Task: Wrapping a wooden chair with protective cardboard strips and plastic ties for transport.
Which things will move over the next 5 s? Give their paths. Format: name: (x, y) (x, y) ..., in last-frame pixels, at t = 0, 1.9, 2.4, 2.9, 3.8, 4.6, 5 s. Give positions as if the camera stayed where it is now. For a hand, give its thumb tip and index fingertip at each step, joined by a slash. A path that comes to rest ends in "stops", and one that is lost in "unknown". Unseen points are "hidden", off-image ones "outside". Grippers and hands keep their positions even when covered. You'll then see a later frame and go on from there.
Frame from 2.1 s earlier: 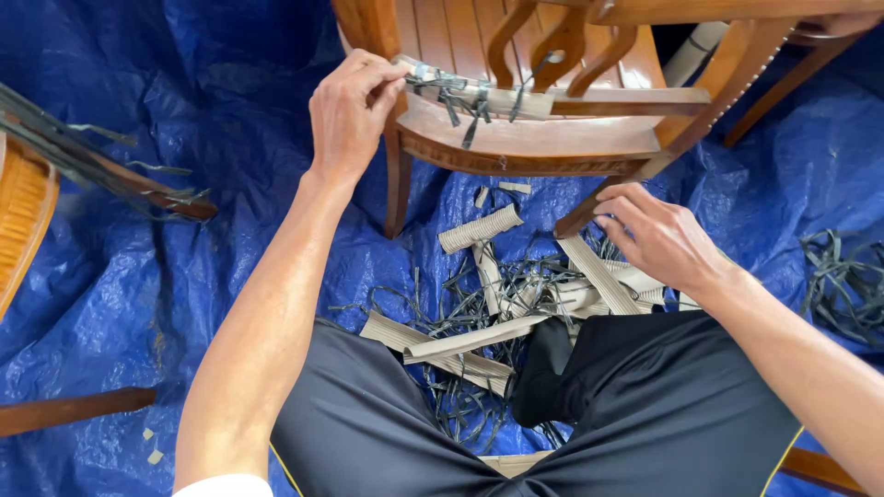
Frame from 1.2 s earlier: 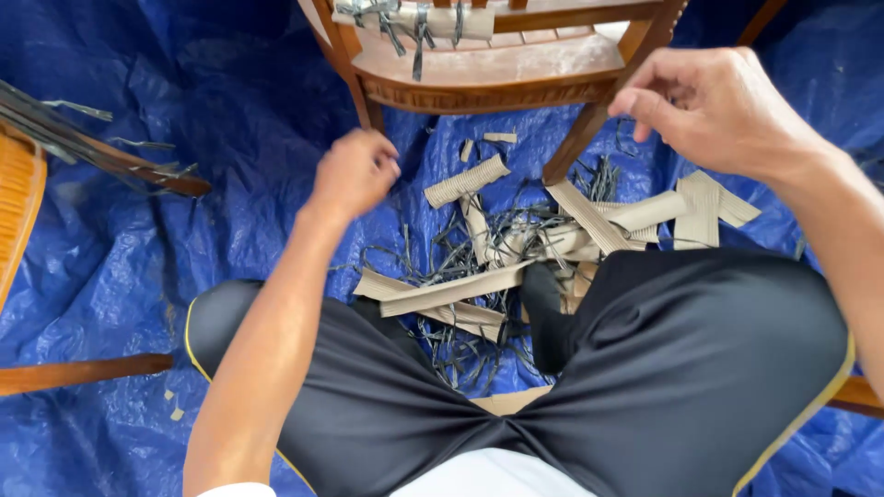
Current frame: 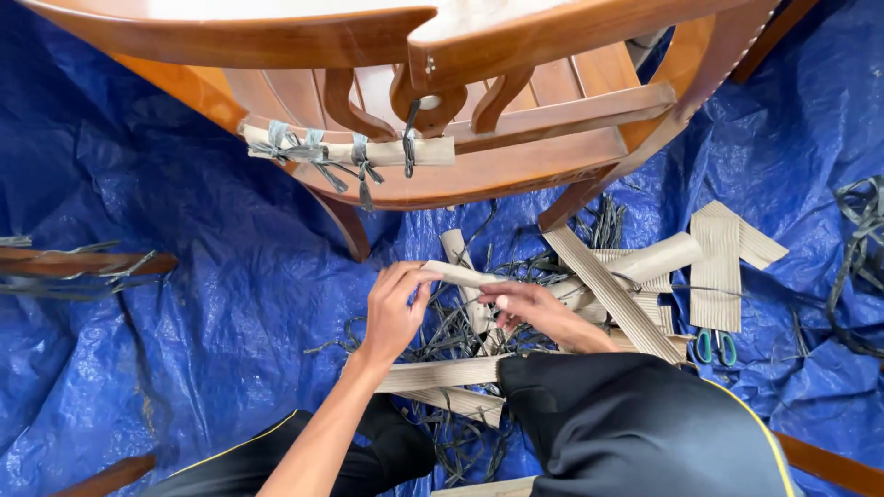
long corrugated cardboard strip: (464, 275) (527, 110) (458, 126) (507, 118) (605, 100) (607, 92) (490, 123)
short grey plastic tie: hidden hidden hidden hidden (553, 224) (638, 124) (627, 129)
left hand: (427, 283)/(433, 275) (533, 191)/(524, 169) (616, 107)/(615, 100) unknown
right hand: (502, 298)/(488, 291) (620, 78)/(585, 96) (647, 93)/(607, 102) (491, 261)/(510, 263) (581, 169)/(577, 173) (672, 87)/(642, 107) (660, 92)/(632, 114)

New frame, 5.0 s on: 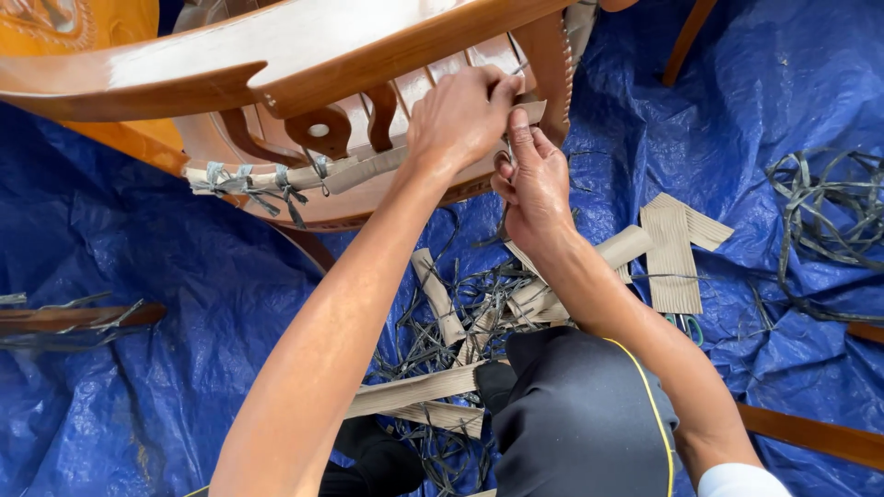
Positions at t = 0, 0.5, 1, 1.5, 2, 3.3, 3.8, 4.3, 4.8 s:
long corrugated cardboard strip: (398, 156) (384, 162) (377, 175) (383, 177) (375, 173) (382, 164) stops
short grey plastic tie: (508, 145) (504, 146) (511, 151) (507, 141) (510, 125) (500, 120) (503, 121) (510, 123) (522, 143)
left hand: (508, 83)/(500, 94) (512, 111)/(508, 98) (500, 129)/(511, 110) (492, 130)/(500, 116) (496, 134)/(509, 108) (489, 68)/(476, 71) (490, 136)/(508, 116) (508, 129)/(520, 110) (520, 143)/(520, 133)
right hand: (521, 112)/(509, 132) (522, 113)/(506, 140) (518, 126)/(508, 139) (528, 141)/(518, 139) (513, 59)/(507, 55) (509, 161)/(512, 161) (528, 132)/(528, 127) (512, 127)/(520, 118) (521, 133)/(511, 117)

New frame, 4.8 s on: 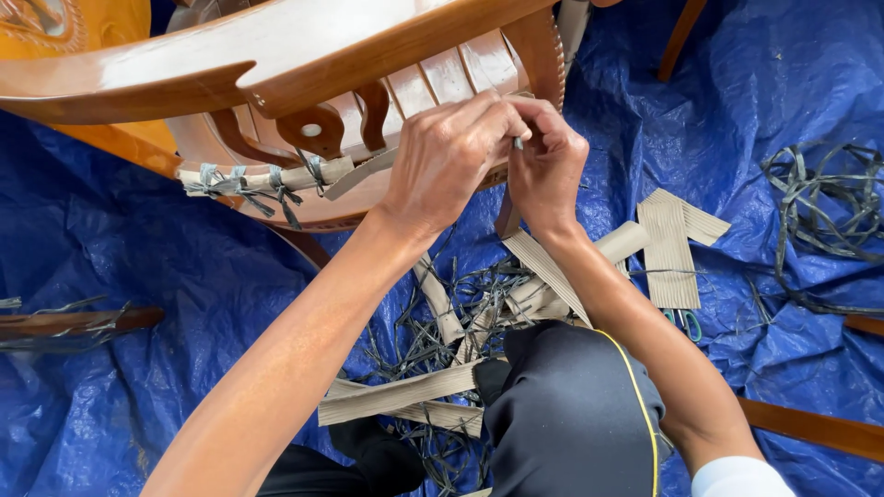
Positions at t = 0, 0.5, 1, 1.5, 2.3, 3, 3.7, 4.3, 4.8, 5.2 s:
short grey plastic tie: (518, 138) (505, 117) (511, 120) (498, 104) (503, 112) (494, 112) (499, 117) (506, 104) (507, 120) (513, 116)
left hand: (515, 138)/(515, 128) (486, 113)/(496, 92) (508, 83)/(477, 97) (493, 81)/(484, 94) (497, 114)/(483, 113) (477, 119)/(482, 108) (497, 109)/(507, 88) (497, 107)/(498, 83) (508, 107)/(504, 100) (502, 119)/(495, 102)
right hand: (517, 128)/(507, 112) (506, 116)/(494, 116) (498, 111)/(511, 110) (498, 119)/(512, 120) (506, 103)/(516, 105) (501, 103)/(496, 108) (507, 116)/(509, 116) (502, 116)/(513, 106) (511, 112)/(524, 118) (507, 128)/(517, 131)

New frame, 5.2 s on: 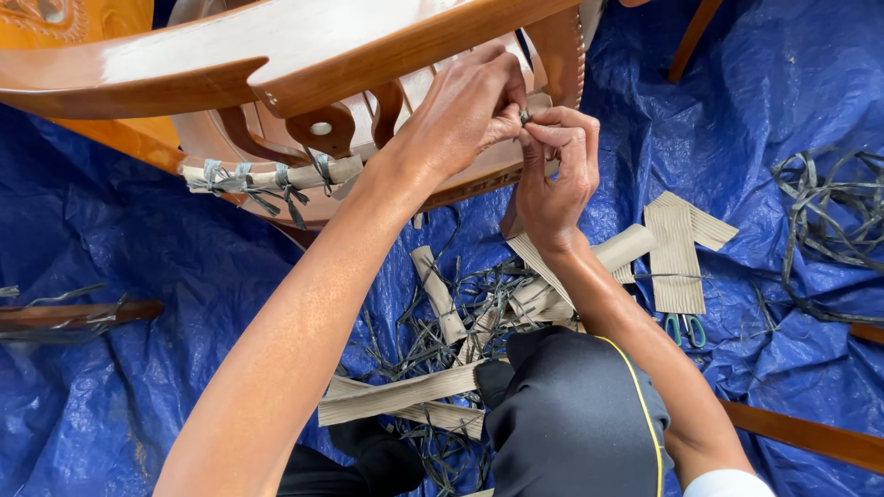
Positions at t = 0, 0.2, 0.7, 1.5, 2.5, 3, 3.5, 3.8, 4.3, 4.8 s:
flat corrugated cardboard strip: (398, 395) (398, 395) (398, 395) (398, 395) (398, 395) (374, 387) (396, 337) stops
short grey plastic tie: (525, 117) (521, 129) (506, 121) stops
long grey plastic tie: hidden hidden hidden hidden hidden (507, 314) (570, 283) (540, 315) (516, 234) (477, 205)
left hand: (515, 120)/(508, 102) (515, 113)/(510, 106) (477, 185)/(493, 153) (419, 389)/(418, 375) (443, 363)/(436, 355) (400, 369)/(412, 360) (409, 355)/(412, 348) (469, 378)/(467, 357) (497, 294)/(492, 273) (315, 169)/(344, 161)
right hand: (520, 129)/(531, 132) (518, 140)/(529, 143) (503, 244)/(504, 241) (513, 345)/(509, 336) (496, 357)/(487, 347) (518, 314)/(511, 309) (601, 272)/(571, 272) (544, 299)/(525, 298) (519, 233)/(525, 234) (477, 204)/(481, 211)

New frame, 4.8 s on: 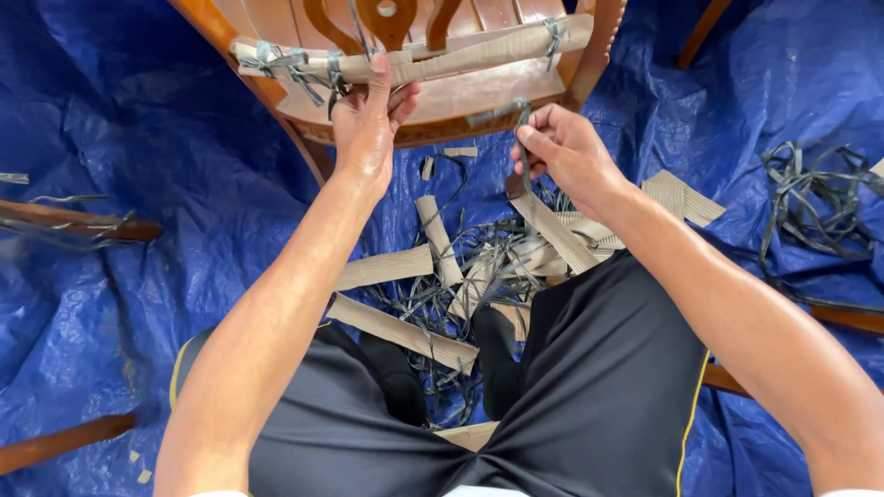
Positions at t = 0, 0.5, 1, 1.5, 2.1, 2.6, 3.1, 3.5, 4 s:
long grey plastic tie: (522, 127) (524, 102) (520, 148) (536, 160) (529, 70) (522, 69) (532, 48) (525, 52) (527, 57)
left hand: (376, 62)/(397, 68) (487, 123)/(482, 113) (528, 78)/(531, 51) (532, 34)/outside (544, 14)/outside (519, 67)/(530, 48) (517, 95)/(526, 73) (517, 81)/(521, 59) (522, 90)/(524, 68)
right hand: (523, 126)/(524, 134) (522, 89)/(520, 108) (517, 80)/(509, 83) (526, 68)/(516, 56) (525, 85)/(515, 87) (549, 55)/(536, 80) (547, 6)/outside (553, 80)/(541, 104) (507, 85)/(522, 33)

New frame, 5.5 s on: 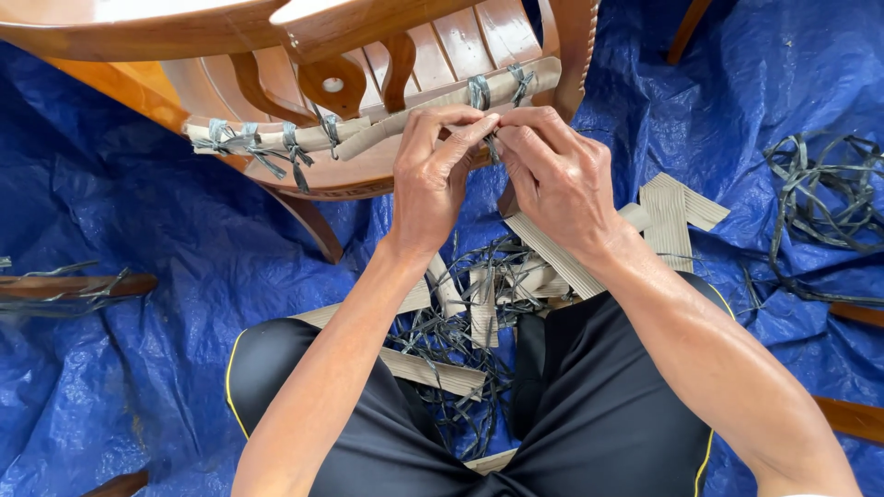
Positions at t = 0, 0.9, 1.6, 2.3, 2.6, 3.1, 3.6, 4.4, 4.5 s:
long grey plastic tie: (481, 99) (471, 119) (467, 93) (475, 103) (473, 104) (478, 107) (480, 90) stops
left hand: (472, 151)/(497, 114) (460, 155)/(476, 135) (464, 131)/(462, 123) (457, 134)/(462, 116) (437, 121)/(454, 100) (471, 124)/(467, 90) (467, 109)/(467, 91) (464, 116)/(461, 84) (465, 115)/(468, 78)
right hand: (501, 144)/(499, 134) (485, 117)/(464, 101) (477, 93)/(477, 84) (485, 97)/(481, 105) (487, 96)/(481, 104) (479, 120)/(489, 115) (501, 115)/(494, 104) (498, 78)/(510, 75) (498, 79)/(510, 77)

